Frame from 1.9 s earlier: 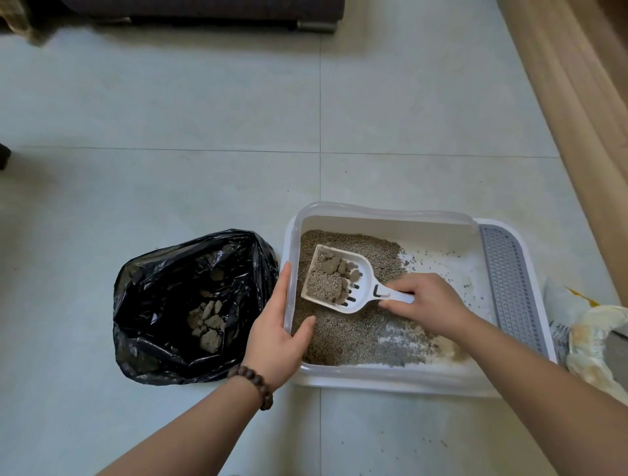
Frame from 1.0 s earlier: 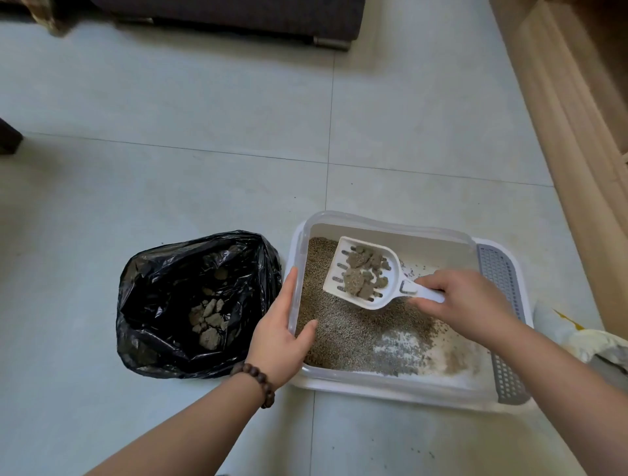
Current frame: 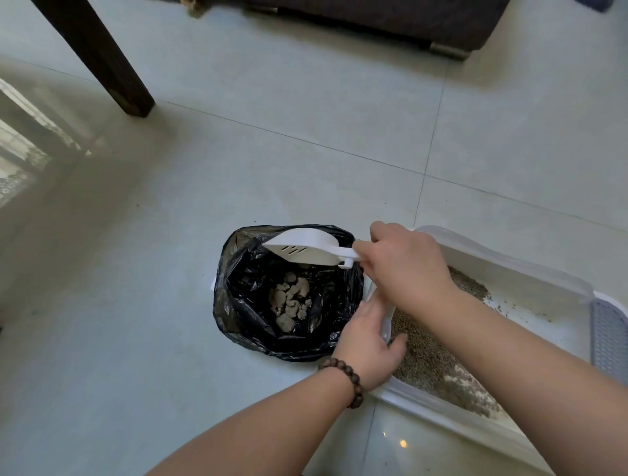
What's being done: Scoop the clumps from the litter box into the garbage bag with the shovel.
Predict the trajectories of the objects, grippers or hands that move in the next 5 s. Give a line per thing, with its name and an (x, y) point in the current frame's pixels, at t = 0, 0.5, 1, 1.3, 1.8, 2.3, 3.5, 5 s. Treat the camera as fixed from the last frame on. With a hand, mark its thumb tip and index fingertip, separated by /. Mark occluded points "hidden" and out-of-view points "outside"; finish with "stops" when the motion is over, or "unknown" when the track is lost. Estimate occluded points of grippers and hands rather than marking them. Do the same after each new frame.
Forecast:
white slotted litter scoop: (314, 248) (465, 244) (491, 382) (434, 365) (418, 355) (411, 352) (416, 332) (419, 355)
left hand: (404, 332)/(399, 285) (409, 331)/(397, 272) (412, 337)/(398, 274) (416, 329)/(397, 275) (392, 312)/(393, 277) (392, 309)/(390, 277) (394, 312)/(395, 278) (394, 314)/(396, 278)
right hand: (377, 272)/(376, 268) (496, 288)/(495, 284) (559, 385)/(562, 394) (474, 372)/(483, 380) (448, 370)/(455, 375) (447, 374)/(437, 364) (445, 353)/(442, 351) (469, 366)/(474, 376)

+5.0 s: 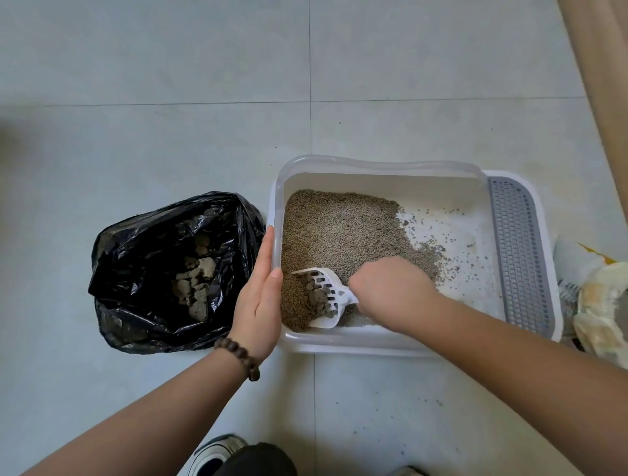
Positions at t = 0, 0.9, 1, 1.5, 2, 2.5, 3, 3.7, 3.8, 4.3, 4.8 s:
white slotted litter scoop: (330, 296) (354, 272) (353, 278) (362, 238) (325, 248) (365, 255) (389, 252) (246, 202) (195, 217) (168, 234) (250, 161)
left hand: (277, 267)/(271, 228) (277, 267)/(272, 227) (276, 266)/(272, 226) (277, 267)/(272, 227) (278, 266)/(272, 226) (277, 267)/(272, 226) (277, 268)/(272, 227) (277, 267)/(281, 228) (275, 267)/(272, 223) (268, 264)/(280, 238) (273, 268)/(265, 224)
right hand: (380, 289)/(383, 298) (392, 298)/(377, 282) (393, 298)/(379, 282) (406, 243)/(411, 247) (360, 256)/(371, 259) (406, 277)/(396, 271) (429, 276)/(425, 268) (306, 220)/(300, 219) (247, 220)/(252, 212) (255, 238)/(238, 231) (303, 193)/(287, 188)

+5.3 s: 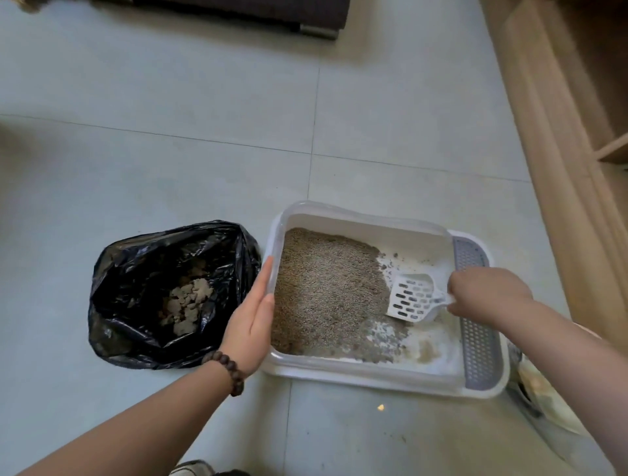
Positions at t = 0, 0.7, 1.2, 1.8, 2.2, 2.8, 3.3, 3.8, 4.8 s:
white slotted litter scoop: (417, 298) (328, 274) (352, 293) (359, 278) (363, 282) (371, 289) (398, 294) (372, 325) (315, 312)
right hand: (452, 299)/(458, 296) (339, 283)/(341, 287) (380, 315)/(373, 297) (384, 317)/(381, 296) (390, 320)/(385, 299) (400, 325)/(397, 302) (429, 318)/(420, 296) (395, 333)/(394, 323) (345, 329)/(333, 315)

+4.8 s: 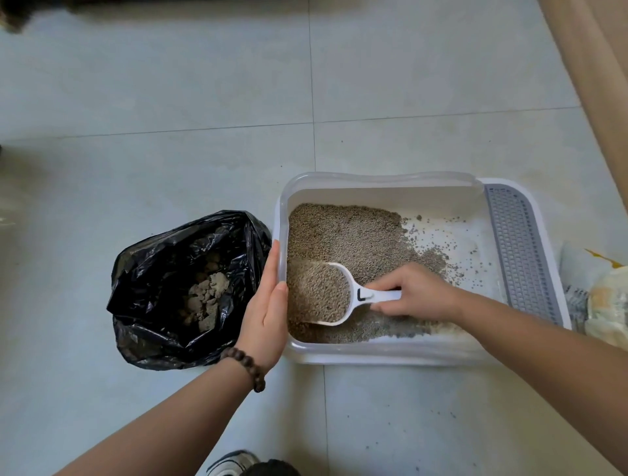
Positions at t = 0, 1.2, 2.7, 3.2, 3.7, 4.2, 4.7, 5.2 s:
white slotted litter scoop: (337, 293) (371, 276) (394, 237) (338, 231) (335, 230) (379, 238) stops
right hand: (372, 308)/(356, 295) (413, 294)/(399, 283) (429, 253)/(416, 248) (364, 238)/(371, 241) (365, 249)/(353, 234) (415, 263)/(406, 241) stops

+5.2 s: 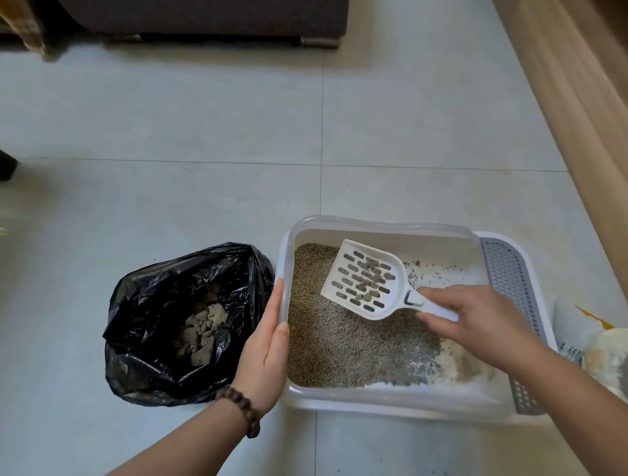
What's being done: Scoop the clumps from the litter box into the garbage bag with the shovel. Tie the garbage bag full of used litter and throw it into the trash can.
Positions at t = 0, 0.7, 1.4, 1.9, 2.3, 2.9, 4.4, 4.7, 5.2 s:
white slotted litter scoop: (378, 286) (217, 273) (243, 266) (299, 229) (531, 282) (517, 282) (520, 277) stops
left hand: (285, 321)/(283, 280) (282, 321)/(274, 271) (286, 319)/(275, 274) (284, 324)/(282, 276) (289, 324)/(284, 277) (289, 325)/(284, 278) outside (3, 376)/outside (107, 313)/(104, 314)
right hand: (417, 315)/(406, 291) (235, 267)/(216, 254) (258, 272)/(243, 254) (330, 270)/(313, 255) (542, 339)/(547, 346) (521, 332)/(528, 332) outside/(275, 363) (164, 345)/(188, 268) (224, 296)/(232, 246)

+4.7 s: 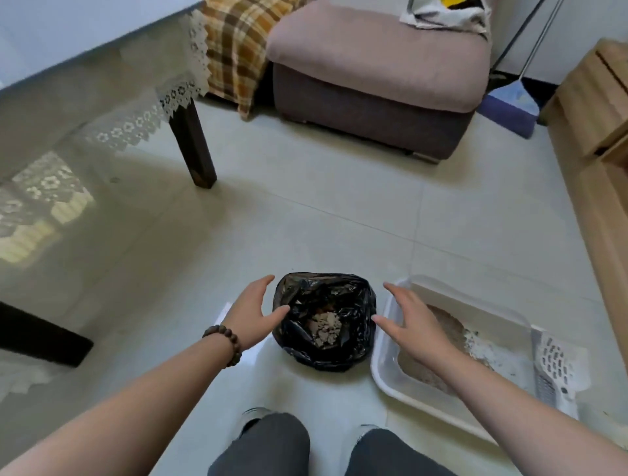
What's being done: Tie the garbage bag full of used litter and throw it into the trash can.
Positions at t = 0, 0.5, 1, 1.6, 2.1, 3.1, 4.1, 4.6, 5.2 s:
black garbage bag: (325, 320) (324, 319) (319, 307) (323, 276) (328, 277) (313, 304) (319, 293) (321, 296) (312, 313)
left hand: (287, 304)/(271, 273) (288, 292)/(269, 293) (270, 289)/(271, 296) (258, 257)/(245, 245) (273, 240)/(289, 239) (246, 257)/(264, 261) (310, 264)/(320, 267) (324, 298)/(337, 282) (334, 287)/(326, 304)
right hand: (373, 315)/(383, 281) (351, 307)/(362, 277) (372, 290)/(366, 284) (381, 258)/(399, 248) (389, 252)/(373, 253) (362, 280)/(352, 289) (336, 275)/(329, 277) (321, 280)/(324, 272) (322, 281)/(312, 274)

